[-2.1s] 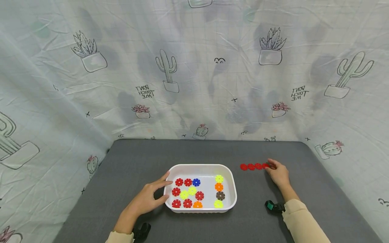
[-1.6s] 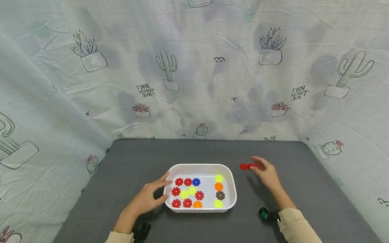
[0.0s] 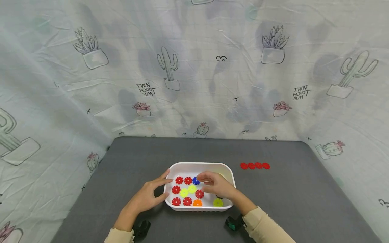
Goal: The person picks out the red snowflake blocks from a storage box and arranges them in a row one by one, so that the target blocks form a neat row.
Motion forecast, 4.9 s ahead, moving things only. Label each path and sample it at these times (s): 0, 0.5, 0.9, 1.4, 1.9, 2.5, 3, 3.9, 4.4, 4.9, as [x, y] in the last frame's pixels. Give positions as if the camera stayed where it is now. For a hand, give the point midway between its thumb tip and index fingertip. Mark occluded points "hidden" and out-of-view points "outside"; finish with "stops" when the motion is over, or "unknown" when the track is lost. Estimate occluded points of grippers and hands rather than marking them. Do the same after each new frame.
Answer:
red snowflake block: [199, 194] [199, 194] [201, 195] [201, 195] [204, 191] [211, 181] [246, 167] [276, 164] [275, 165] hidden
right hand: [197, 185] [198, 196] [197, 197] [197, 199] [199, 194] [209, 182] [245, 168] [276, 165] [276, 165] [269, 158]

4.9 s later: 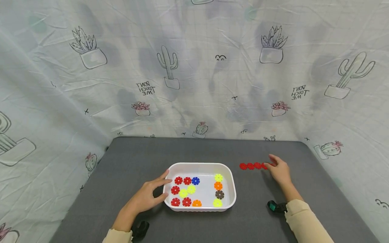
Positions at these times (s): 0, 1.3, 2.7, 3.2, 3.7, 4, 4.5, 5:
red snowflake block: [187, 202] [187, 202] [185, 204] [185, 204] [186, 202] [186, 199] [192, 189] [215, 178]
right hand: [267, 159] [189, 188] [181, 207] [180, 208] [181, 206] [182, 202] [189, 191] [213, 179]

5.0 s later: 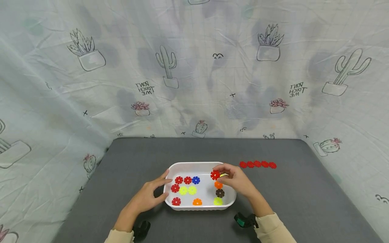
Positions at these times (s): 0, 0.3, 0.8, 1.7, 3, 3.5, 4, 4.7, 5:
red snowflake block: [215, 175] [231, 167] [245, 166] [247, 171] hidden [246, 174] stops
right hand: [214, 176] [231, 168] [245, 167] [245, 171] [234, 166] [210, 168] [180, 181] [172, 200] [170, 203]

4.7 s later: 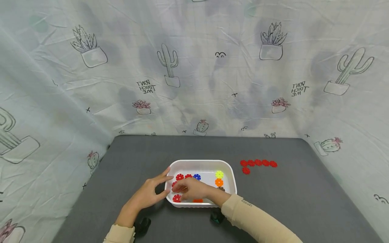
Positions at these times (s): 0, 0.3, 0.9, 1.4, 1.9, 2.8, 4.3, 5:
red snowflake block: [177, 198] [177, 198] [177, 198] [179, 198] [180, 191] [218, 170] [255, 171] [255, 172]
right hand: [173, 197] [172, 200] [173, 202] [174, 202] [175, 194] [216, 171] [254, 171] [253, 167]

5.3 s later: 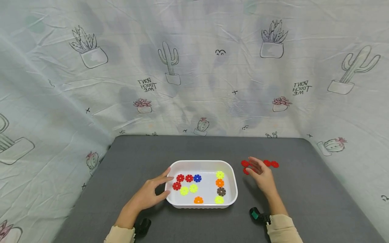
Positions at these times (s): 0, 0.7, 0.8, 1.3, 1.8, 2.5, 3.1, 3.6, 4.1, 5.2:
red snowflake block: [176, 186] [176, 186] [176, 186] [176, 186] [176, 186] [177, 186] [178, 187] [179, 187] [180, 187] [222, 168]
right hand: [247, 164] [212, 165] [204, 165] [178, 169] [172, 178] [173, 187] [173, 190] [173, 192] [175, 189] [221, 168]

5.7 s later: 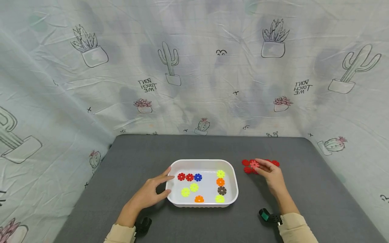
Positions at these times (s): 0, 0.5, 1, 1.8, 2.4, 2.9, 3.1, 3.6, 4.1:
red snowflake block: [254, 164] [265, 167] [264, 169] stops
right hand: [255, 165] [265, 168] [264, 169] [264, 169] [260, 164] [237, 157] [222, 158] [189, 161] [184, 167]

